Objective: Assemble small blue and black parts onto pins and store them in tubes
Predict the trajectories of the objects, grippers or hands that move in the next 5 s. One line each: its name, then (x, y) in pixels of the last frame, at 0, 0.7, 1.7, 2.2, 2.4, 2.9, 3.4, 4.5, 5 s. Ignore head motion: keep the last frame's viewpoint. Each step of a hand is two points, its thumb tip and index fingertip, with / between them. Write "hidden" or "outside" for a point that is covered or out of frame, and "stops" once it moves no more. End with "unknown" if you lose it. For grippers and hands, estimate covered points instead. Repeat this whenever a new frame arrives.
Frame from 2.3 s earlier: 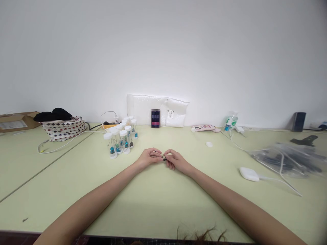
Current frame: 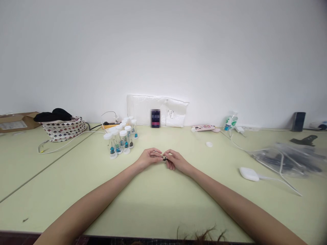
right hand: (167, 154)/(164, 157) (166, 158)/(166, 157) (167, 155)/(167, 158) (166, 157)/(167, 159) (167, 155)/(167, 159) (166, 158)/(167, 158) (167, 155)/(167, 159) (202, 143)/(203, 143) (254, 179)/(254, 176)

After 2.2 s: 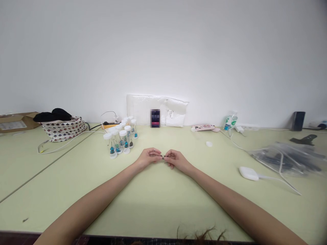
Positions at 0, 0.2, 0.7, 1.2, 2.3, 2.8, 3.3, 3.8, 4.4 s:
white gooseneck lamp: (248, 174) (248, 174) (248, 174) (248, 174) (248, 174) (244, 174) (241, 168) (258, 172) (259, 174)
right hand: (166, 157)/(167, 158) (167, 155)/(167, 159) (166, 158)/(167, 158) (167, 155)/(167, 158) (202, 143)/(203, 143) (254, 178)/(254, 176) (252, 173)/(255, 172) (262, 168)/(263, 160) (167, 161)/(166, 159)

